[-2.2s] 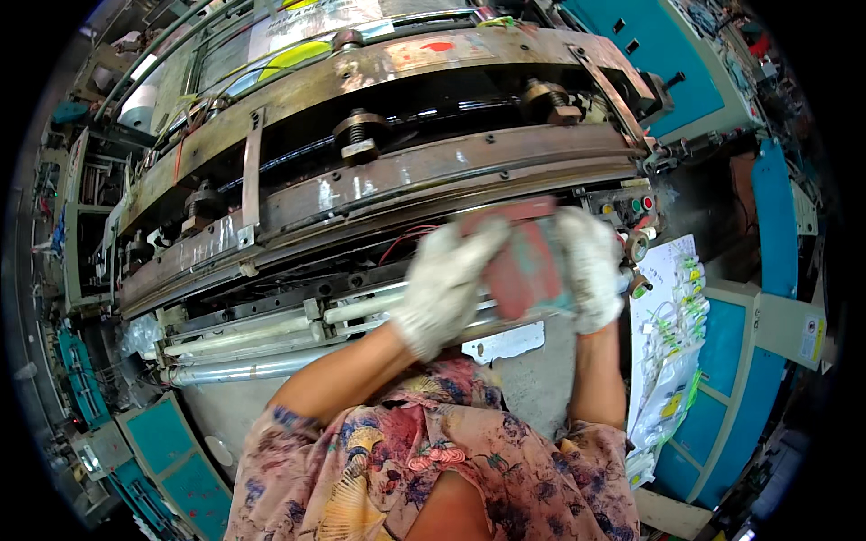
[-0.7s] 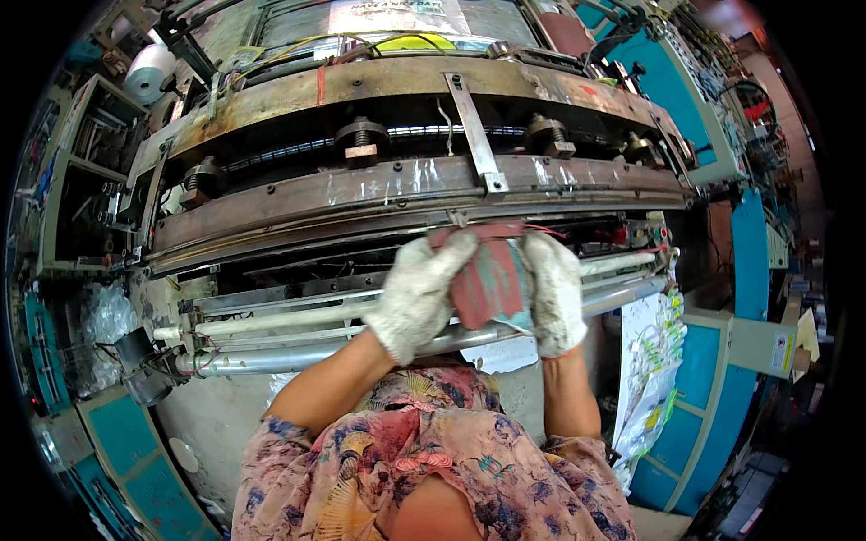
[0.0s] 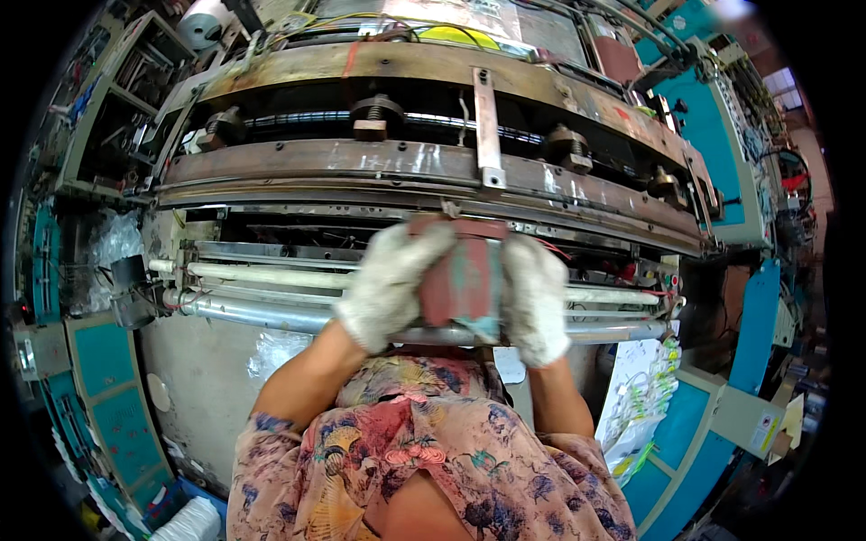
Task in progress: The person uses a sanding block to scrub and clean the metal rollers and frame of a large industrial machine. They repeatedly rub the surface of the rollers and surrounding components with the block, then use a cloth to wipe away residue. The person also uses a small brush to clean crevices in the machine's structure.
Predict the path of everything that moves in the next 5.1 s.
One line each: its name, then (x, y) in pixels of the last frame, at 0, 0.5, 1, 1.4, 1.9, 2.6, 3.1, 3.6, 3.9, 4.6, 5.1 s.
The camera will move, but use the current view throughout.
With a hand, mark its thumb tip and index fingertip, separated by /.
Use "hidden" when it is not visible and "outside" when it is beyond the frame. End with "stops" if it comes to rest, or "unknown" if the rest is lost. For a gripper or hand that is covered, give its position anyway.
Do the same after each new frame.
reddish-brown sandpaper sheet: (460, 273) (459, 274) (268, 266) (298, 265) (520, 281) (627, 298) (631, 299) (651, 296) (641, 320) (629, 306) (626, 332)
flat metal scraper tool: hidden hidden hidden hidden hidden hidden (677, 300) (677, 326) (665, 322) (668, 325) (674, 314)
left hand: (449, 229)/(463, 226) (443, 229)/(456, 230) (251, 222)/(271, 221) (282, 221)/(303, 222) (505, 235)/(513, 237) (640, 281)/(635, 275) (636, 301)/(626, 284) (634, 345)/(658, 299) (650, 322)/(640, 269) (643, 281)/(621, 259) (627, 324)/(664, 288)
right hand: (504, 242)/(500, 249) (512, 245)/(502, 248) (303, 233)/(307, 249) (342, 234)/(338, 242) (563, 253)/(543, 263) (655, 287)/(640, 290) (681, 317)/(667, 313) (661, 328)/(660, 314) (651, 343)/(654, 319) (647, 331)/(656, 321) (649, 320)/(656, 312)

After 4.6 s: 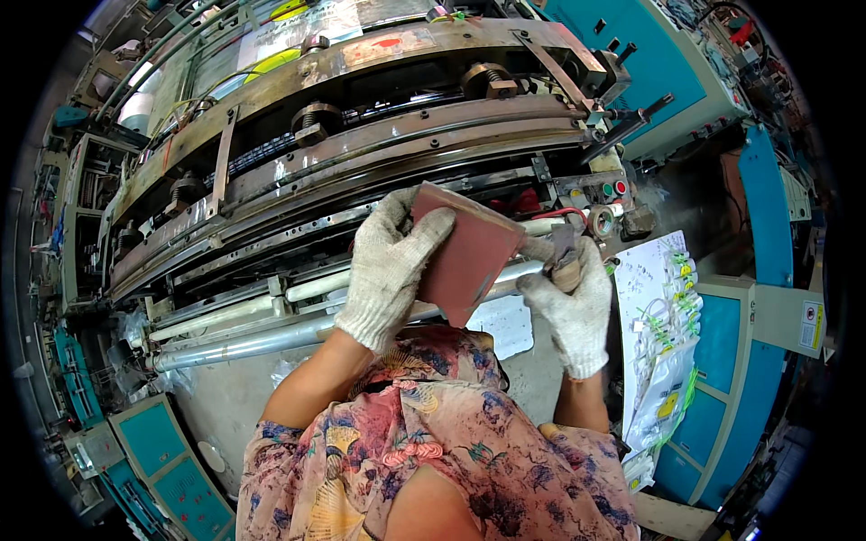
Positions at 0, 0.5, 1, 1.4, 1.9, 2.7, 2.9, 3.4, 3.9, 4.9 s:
reddish-brown sandpaper sheet: (464, 253) (489, 285) (491, 280) (489, 274) (483, 270) (453, 289) (452, 297) (451, 297) (457, 301) (344, 300)
flat metal scraper tool: (564, 257) (565, 239) (562, 253) (559, 251) (549, 248) (519, 269) (528, 268) (519, 274) (511, 282) hidden
left hand: (453, 216)/(442, 199) (465, 277)/(479, 214) (480, 278)/(481, 222) (483, 291)/(483, 217) (474, 287)/(474, 214) (456, 306)/(449, 233) (453, 312)/(447, 233) (442, 314)/(444, 239) (460, 319)/(461, 252) (320, 293)/(334, 261)
right hand: (523, 274)/(546, 256) (518, 260)/(536, 245) (512, 270)/(531, 245) (510, 270)/(532, 247) (500, 266)/(520, 247) (528, 287)/(535, 272) (536, 283)/(545, 270) (531, 285)/(545, 281) (497, 298)/(512, 264) (376, 274)/(399, 266)

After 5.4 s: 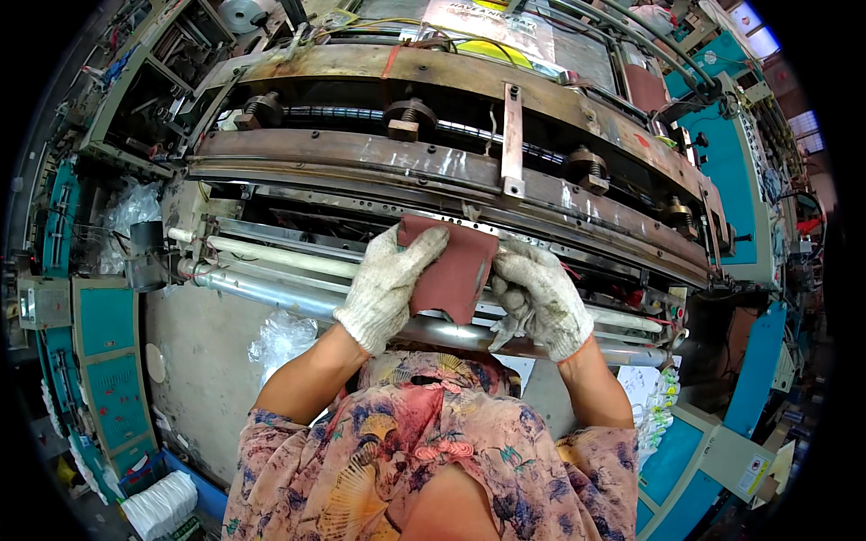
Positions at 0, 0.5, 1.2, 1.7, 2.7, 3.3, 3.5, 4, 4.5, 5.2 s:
reddish-brown sandpaper sheet: (451, 268) (439, 258) (441, 255) (438, 256) (437, 254) (425, 252) (454, 239) (449, 235) (441, 241) (435, 252)
left hand: (440, 231)/(443, 233) (428, 222)/(434, 219) (427, 222)/(436, 220) (425, 223)/(433, 222) (426, 224)/(436, 222) (404, 234)/(424, 227) (456, 211)/(453, 206) (450, 199)/(455, 209) (439, 201)/(441, 235) (430, 227)/(437, 224)
right hand: (503, 259)/(489, 261) (487, 247)/(479, 253) (493, 244)/(489, 253) (488, 244)/(482, 250) (492, 239)/(482, 253) (485, 236)/(484, 248) (512, 242)/(503, 226) (489, 224)/(471, 230) (487, 223)/(474, 223) (496, 237)/(479, 251)

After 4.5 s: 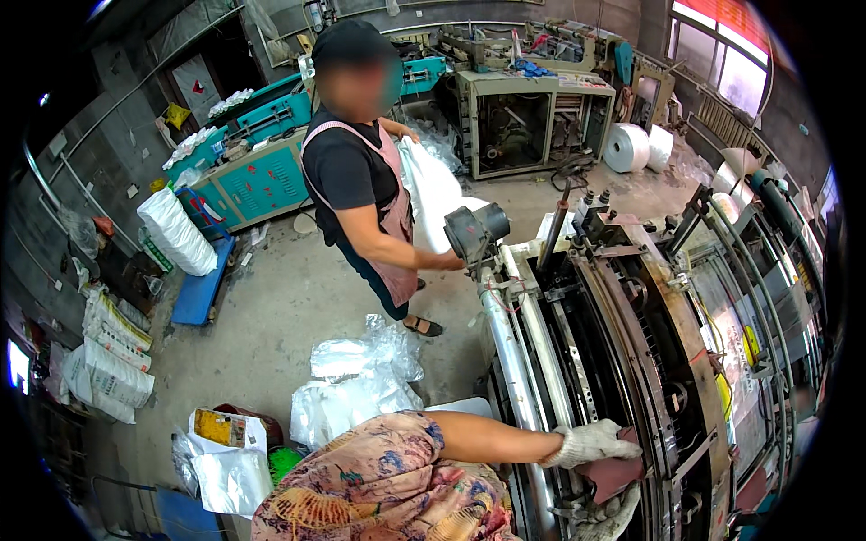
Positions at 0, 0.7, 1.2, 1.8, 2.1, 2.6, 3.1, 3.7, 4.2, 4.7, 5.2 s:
reddish-brown sandpaper sheet: (612, 465) (609, 467) (611, 473) (612, 490) (613, 494) (612, 513) (612, 527) outside outside (612, 536) (615, 529)
left hand: (642, 450)/(616, 463) (627, 455)/(624, 457) (633, 460)/(628, 464) (632, 473)/(626, 475) (634, 477)/(627, 482) (636, 497)/(630, 500) (639, 524)/(631, 523) outside outside (639, 520)/(634, 524) (637, 514)/(631, 517)
right hand: (640, 482)/(626, 475) (634, 493)/(620, 490) (633, 497)/(622, 496) (633, 506)/(624, 506) (635, 514)/(626, 509) (635, 530)/(626, 527) outside outside outside outside outside

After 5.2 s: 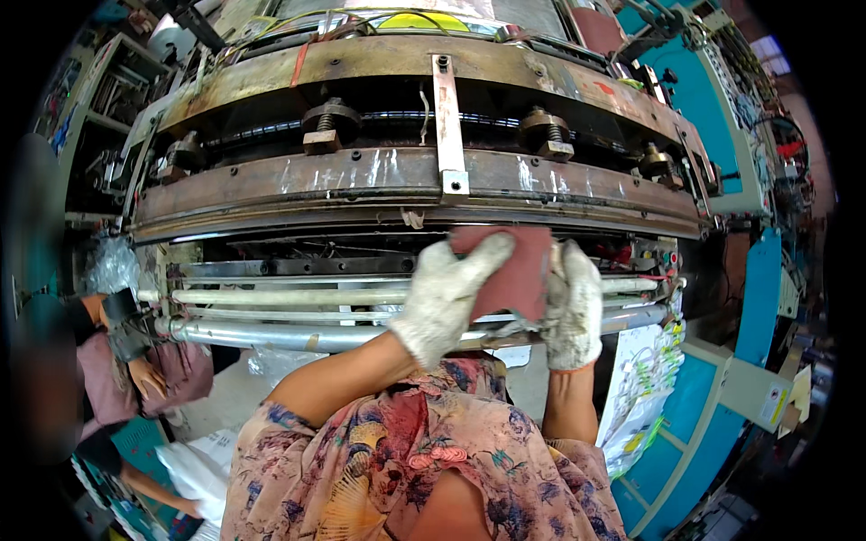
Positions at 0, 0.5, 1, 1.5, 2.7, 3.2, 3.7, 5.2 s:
reddish-brown sandpaper sheet: (507, 272) (514, 268) (345, 268) (267, 266) (391, 272) (389, 267) (432, 270) (487, 272)
left hand: (498, 243)/(503, 239) (499, 238)/(506, 239) (319, 241)/(337, 232) (244, 242)/(271, 236) (384, 235)/(403, 233) (386, 235)/(400, 231) (430, 236)/(442, 234) (478, 236)/(478, 230)
right hand: (566, 240)/(543, 251) (557, 251)/(537, 248) (411, 241)/(394, 247) (314, 237)/(311, 252) (465, 248)/(451, 259) (468, 251)/(455, 252) (513, 236)/(490, 250) (545, 242)/(516, 256)

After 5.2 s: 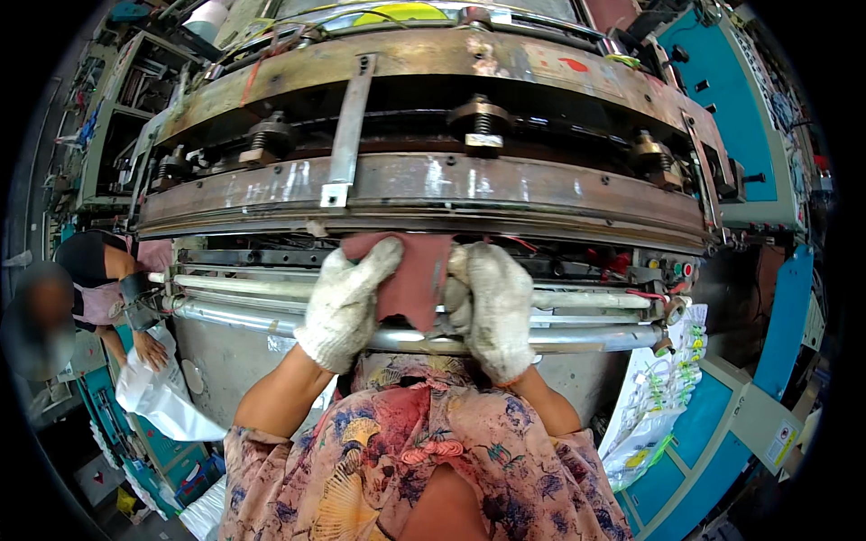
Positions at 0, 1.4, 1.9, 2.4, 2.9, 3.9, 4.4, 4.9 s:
reddish-brown sandpaper sheet: (409, 276) (307, 266) (237, 263) (459, 273) (598, 279) (581, 297) (580, 278) (581, 283)
left hand: (392, 240)/(403, 232) (282, 239)/(302, 230) (226, 239)/(243, 225) (444, 239)/(458, 230) (609, 248)/(607, 248) (590, 285)/(585, 275) (586, 259)/(581, 251) (584, 255)/(585, 250)
right hand: (476, 246)/(454, 258) (362, 235)/(347, 242) (262, 253)/(268, 250) (522, 262)/(500, 248) (651, 274)/(632, 258) (625, 295)/(613, 300) (625, 264)/(614, 269) (627, 263)/(621, 275)

